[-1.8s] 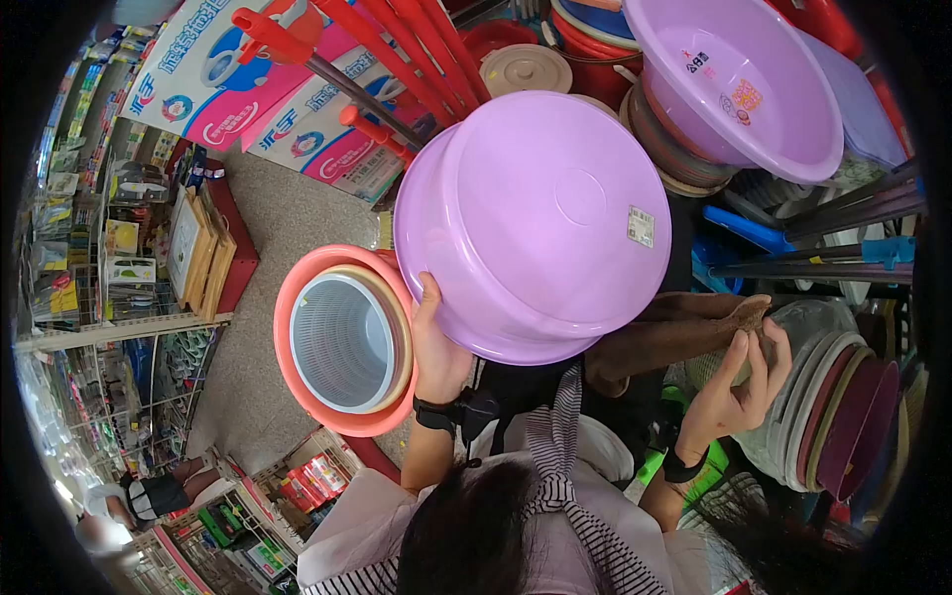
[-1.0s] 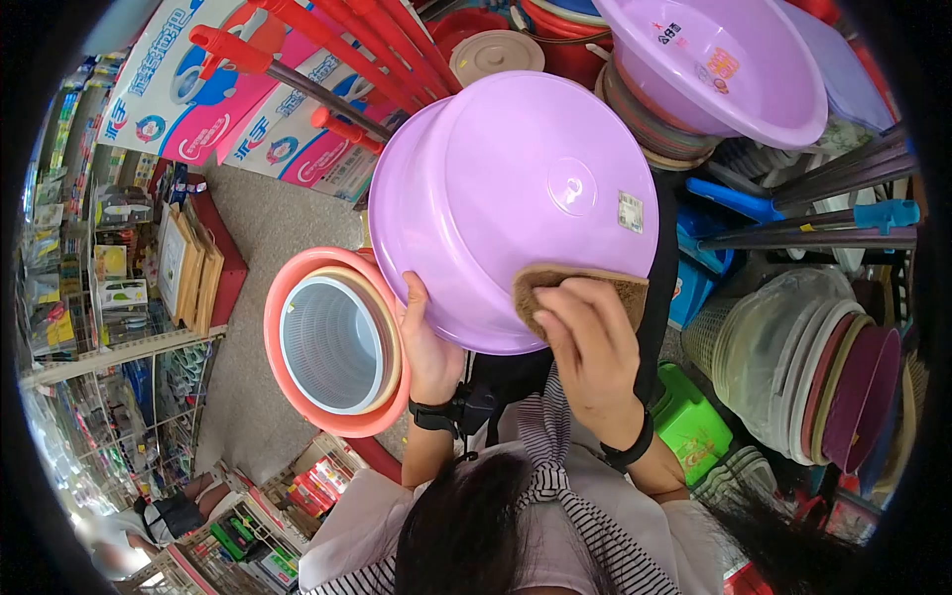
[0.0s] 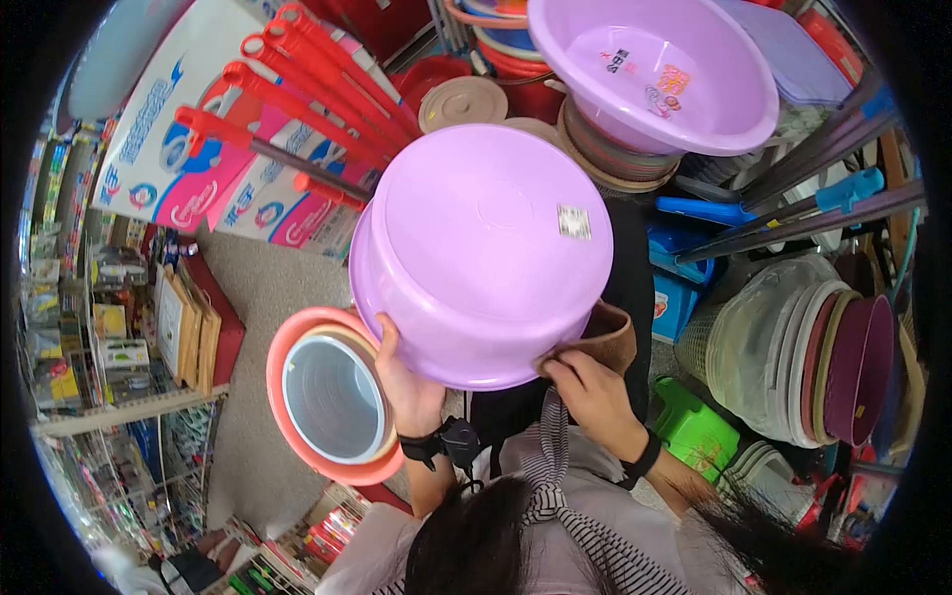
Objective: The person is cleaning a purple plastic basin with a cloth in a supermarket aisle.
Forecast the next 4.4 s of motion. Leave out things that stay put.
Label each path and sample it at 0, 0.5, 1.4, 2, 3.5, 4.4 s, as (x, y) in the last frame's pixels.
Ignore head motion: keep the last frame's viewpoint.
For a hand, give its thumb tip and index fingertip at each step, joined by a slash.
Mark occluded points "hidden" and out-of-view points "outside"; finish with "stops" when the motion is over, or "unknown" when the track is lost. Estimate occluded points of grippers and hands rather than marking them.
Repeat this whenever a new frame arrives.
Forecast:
purple plastic basin: (482, 256) (461, 247) (577, 246) (528, 190) hidden outside
brown cloth: (598, 342) (621, 366) (727, 409) (750, 386) outside hidden
left hand: (381, 318)/(405, 295) (405, 385)/(372, 342) (471, 425)/(464, 388) (319, 322)/(311, 270) unknown
right hand: (561, 382)/(550, 364) (607, 386)/(612, 376) (738, 353)/(733, 310) (729, 335)/(764, 244) unknown

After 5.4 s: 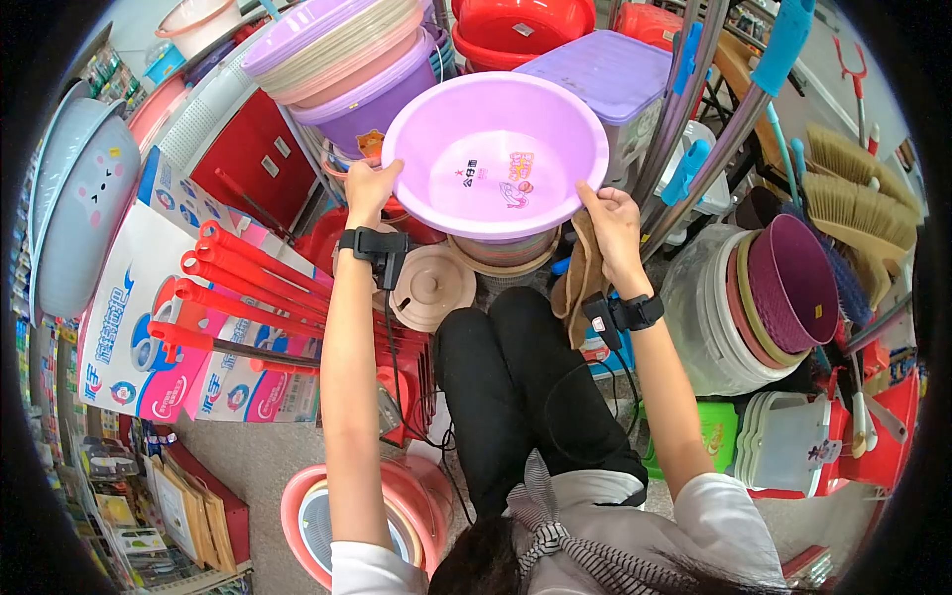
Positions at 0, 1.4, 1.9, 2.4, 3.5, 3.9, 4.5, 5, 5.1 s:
purple plastic basin: (495, 158) (491, 148) (461, 123) (393, 375) (492, 435) (497, 431) (491, 423) stops
brown cloth: (582, 278) (575, 257) (584, 266) (616, 386) (489, 408) (487, 393) (498, 429) (508, 426) (507, 424)
left hand: (401, 162)/(393, 161) (396, 158)/(394, 152) (336, 181)/(317, 160) (359, 531)/(328, 503) (421, 480)/(394, 445) (442, 497)/(414, 467) (431, 491)/(412, 450) (428, 486)/(405, 446) (426, 486)/(403, 449)
right hand: (583, 184)/(589, 190) (587, 176)/(590, 175) (592, 195)/(596, 184) (630, 365)/(636, 347) (537, 391)/(536, 388) (475, 427)/(472, 374) (455, 464)/(440, 443) (471, 468)/(450, 449) (468, 458)/(449, 438)

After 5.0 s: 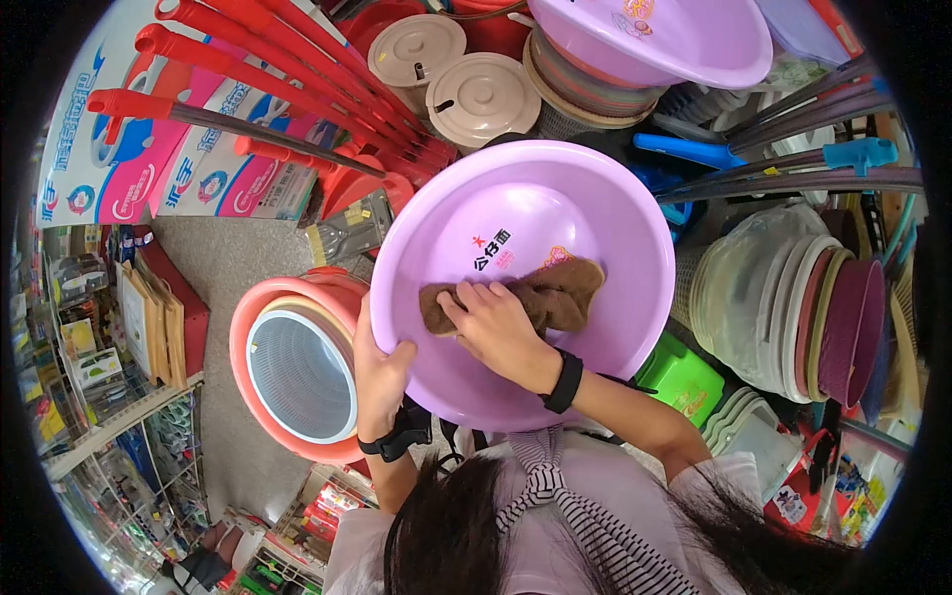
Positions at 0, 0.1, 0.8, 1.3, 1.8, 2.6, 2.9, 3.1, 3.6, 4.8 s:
brown cloth: (533, 297) (532, 295) (532, 264) (513, 258) (544, 255) (543, 368) (528, 374) (540, 363) (575, 314) (583, 250)
left hand: (410, 347)/(396, 284) (407, 347)/(393, 286) (435, 379)/(395, 340) (446, 369)/(415, 322) (435, 360)/(396, 308) (417, 355)/(381, 308) (412, 350)/(373, 304) (407, 345)/(369, 303) stops
right hand: (468, 334)/(450, 302) (469, 320)/(454, 287) (530, 233)/(536, 196) (482, 218)/(505, 170) (533, 210)/(525, 181) (525, 339)/(527, 333) (483, 369)/(495, 351) (497, 342)/(511, 330) (558, 271)/(558, 272) (562, 229)/(561, 219)

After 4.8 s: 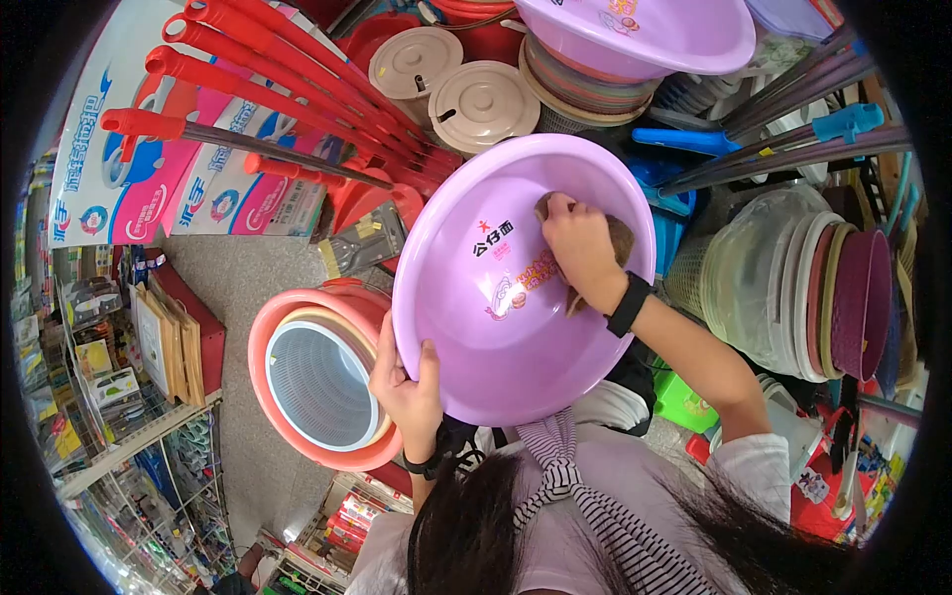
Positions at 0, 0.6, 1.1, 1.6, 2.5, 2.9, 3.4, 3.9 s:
brown cloth: (589, 242) (555, 358) (500, 256) (535, 304) (587, 192) (504, 226) (576, 197) (477, 232)
left hand: (425, 341)/(389, 304) (424, 340)/(387, 304) (411, 334)/(378, 302) (410, 332)/(377, 298) (428, 345)/(384, 305) (442, 358)/(398, 314) (435, 354)/(399, 312) (435, 353)/(396, 310)
right hand: (567, 224)/(565, 214) (526, 328)/(524, 326) (484, 221)/(497, 223) (467, 352)/(463, 344) (589, 183)/(599, 162) (454, 267)/(446, 222) (573, 172)/(573, 142) (465, 239)/(462, 200)

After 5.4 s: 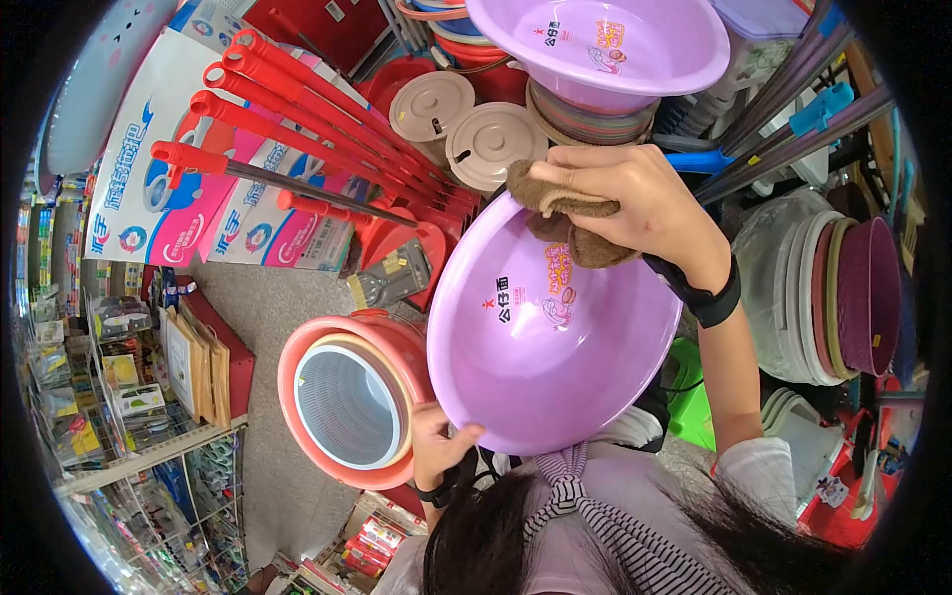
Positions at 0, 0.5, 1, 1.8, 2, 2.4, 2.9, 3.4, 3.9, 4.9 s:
purple plastic basin: (553, 312) (555, 317) (546, 317) (549, 316) (544, 320) (545, 313) (583, 294) (582, 312) stops
brown cloth: (567, 213) (530, 229) (519, 253) (479, 287) (520, 254) (536, 231) (495, 257) (516, 257) (507, 264) (552, 244)
left hand: (481, 428)/(480, 414) (471, 389)/(450, 382) (464, 385)/(441, 376) (462, 385)/(439, 377) (455, 386)/(435, 378) (462, 398)/(442, 376) (484, 379)/(477, 358) (495, 373)/(475, 366) (496, 378)/(476, 366) (503, 374)/(476, 348)
right hand: (574, 209)/(536, 172) (529, 258)/(513, 213) (502, 251)/(506, 218) (456, 283)/(450, 252) (512, 229)/(517, 201) (529, 202)/(532, 169) (498, 270)/(479, 242) (511, 269)/(504, 240) (511, 281)/(502, 253) (551, 234)/(545, 203)

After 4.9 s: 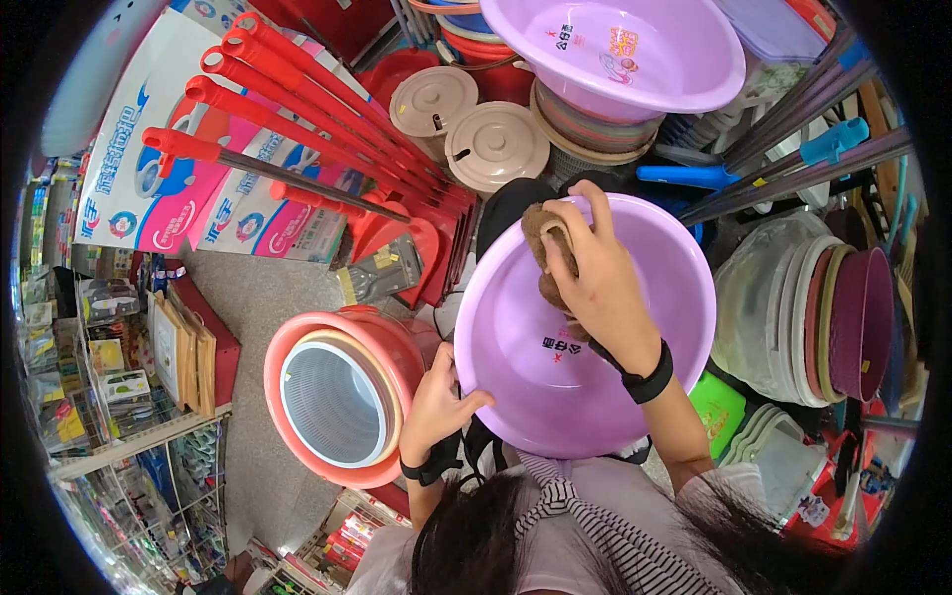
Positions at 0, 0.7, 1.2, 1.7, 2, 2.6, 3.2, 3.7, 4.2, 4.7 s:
purple plastic basin: (585, 326) (602, 310) (602, 323) (602, 325) (603, 324) (590, 333) (590, 323) (594, 324) (601, 326) (603, 318)
brown cloth: (553, 257) (553, 306) (557, 269) (571, 274) (527, 309) (584, 265) (584, 235) (589, 257) (540, 308) (555, 288)
left hand: (495, 383)/(468, 355) (518, 390)/(486, 337) (519, 396)/(512, 358) (519, 397)/(514, 363) (517, 393)/(512, 358) (494, 399)/(478, 356) (497, 380)/(477, 368) (501, 386)/(483, 361) (504, 369)/(489, 355) (512, 373)/(495, 358)
right hand: (553, 247)/(549, 215) (489, 338)/(465, 308) (547, 258)/(547, 230) (560, 255)/(563, 226) (520, 300)/(517, 269) (583, 241)/(587, 208) (571, 233)/(576, 205) (588, 229)/(593, 199) (528, 295)/(518, 264) (540, 278)/(535, 247)

